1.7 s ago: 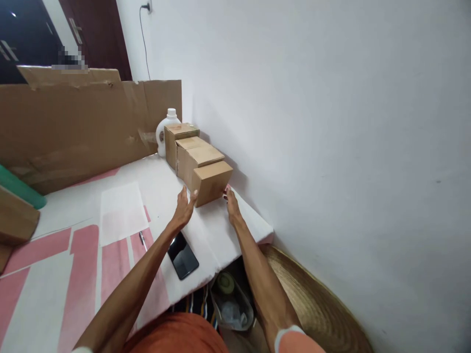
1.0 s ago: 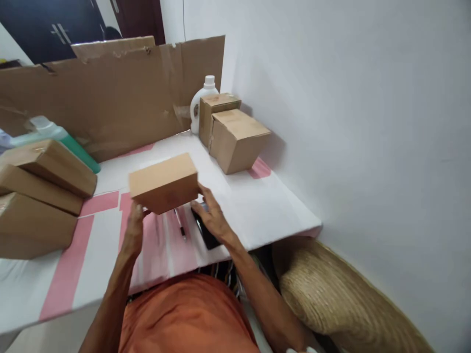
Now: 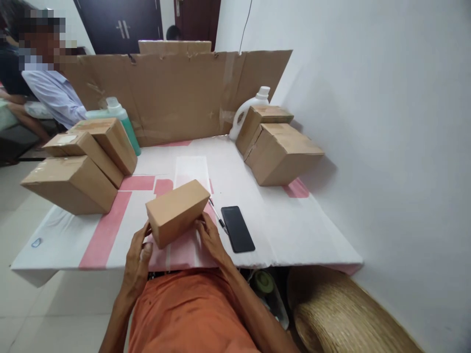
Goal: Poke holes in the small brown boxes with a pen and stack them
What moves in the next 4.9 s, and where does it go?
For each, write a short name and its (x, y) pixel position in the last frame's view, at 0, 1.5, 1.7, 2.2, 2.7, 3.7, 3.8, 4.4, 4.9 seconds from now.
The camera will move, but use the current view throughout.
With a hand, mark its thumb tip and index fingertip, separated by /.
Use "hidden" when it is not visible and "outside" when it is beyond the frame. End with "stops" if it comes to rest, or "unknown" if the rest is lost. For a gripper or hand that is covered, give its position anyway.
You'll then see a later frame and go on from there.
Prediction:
small brown box with printed text and a black ring mark: (177, 211) (183, 257) (183, 262) (185, 265) (180, 272) (190, 262) stops
clear pen with black grip: (218, 215) (218, 215) (218, 215) (218, 215) (218, 215) (222, 200) (235, 202) (201, 233) (212, 221)
left hand: (150, 241)/(150, 222) (157, 230)/(151, 213) (158, 231)/(156, 217) (167, 234)/(161, 217) (161, 239)/(153, 223) (170, 232)/(165, 225) (172, 234)/(166, 224) (181, 247)/(162, 218) (180, 249)/(164, 218)
right hand: (195, 220)/(191, 211) (196, 227)/(191, 226) (197, 232)/(194, 227) (178, 233)/(186, 222) (167, 234)/(176, 225) (222, 216)/(221, 218) (218, 211)/(219, 213) (179, 237)/(180, 238) (191, 226)/(195, 232)

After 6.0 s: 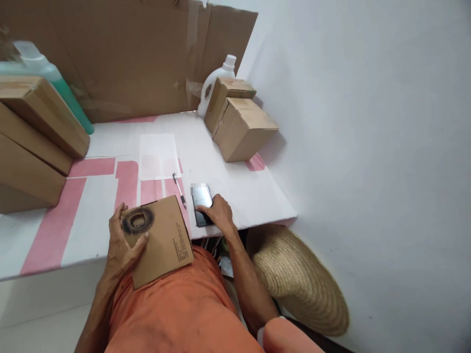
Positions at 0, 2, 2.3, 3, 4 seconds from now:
small brown box with printed text and a black ring mark: (158, 241) (147, 258) (146, 260) (160, 240) (162, 233)
black smartphone: (202, 204) (157, 228) (157, 229) (193, 207) (218, 201)
left hand: (147, 231)/(123, 205) (148, 228)/(127, 201) (149, 229)/(127, 201) (148, 225)/(125, 201) (135, 256)/(129, 233)
right hand: (198, 208)/(209, 202) (165, 214)/(140, 222) (165, 212)/(143, 225) (201, 193)/(180, 206) (194, 256)/(189, 217)

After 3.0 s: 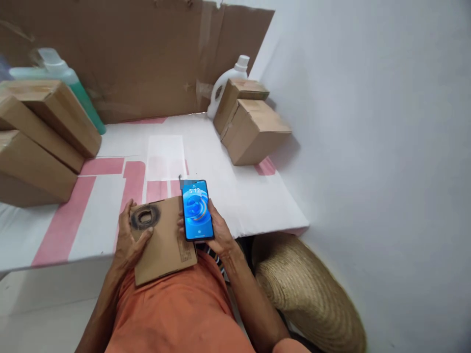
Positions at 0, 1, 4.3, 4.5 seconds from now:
small brown box with printed text and a black ring mark: (163, 241) (165, 235) (7, 204) (7, 204)
small brown taped box with a blackened corner hole: (261, 134) (261, 134) (138, 179) (135, 182)
black smartphone: (197, 210) (225, 204) stops
left hand: (152, 225)/(131, 200) (138, 256)/(134, 232) (97, 204)/(123, 187) (118, 196)/(125, 186)
right hand: (206, 196)/(184, 209) (197, 260)/(194, 220) (164, 205)/(167, 188) (166, 207)/(172, 187)

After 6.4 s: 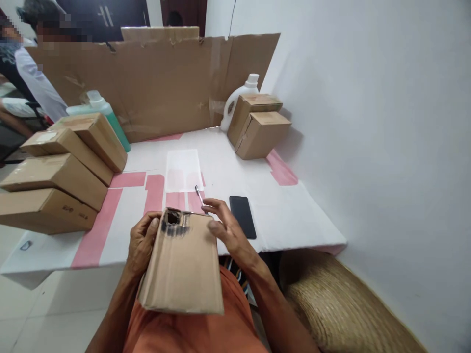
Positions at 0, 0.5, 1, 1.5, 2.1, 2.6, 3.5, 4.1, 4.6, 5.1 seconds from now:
small brown taped box with a blackened corner hole: (183, 263) (179, 261) (176, 285) (184, 281) (195, 282) (198, 285) (208, 285) (202, 282) (182, 278) hidden
clear pen with black grip: (199, 196) (199, 196) (199, 196) (204, 197) (240, 194) (253, 252) (270, 251) (265, 246) (202, 188) (205, 200)
black smartphone: (243, 216) (243, 216) (243, 216) (243, 216) (243, 216) (243, 216) (243, 216) (243, 216) (243, 216) (240, 207)
right hand: (210, 222)/(199, 207) (178, 221)/(177, 215) (162, 235)/(168, 228) (202, 201)/(202, 205) (221, 196)/(223, 201) (204, 249)/(200, 250) (222, 242)/(221, 249) (221, 230)/(218, 233) (201, 207)/(204, 205) (228, 209)/(239, 203)

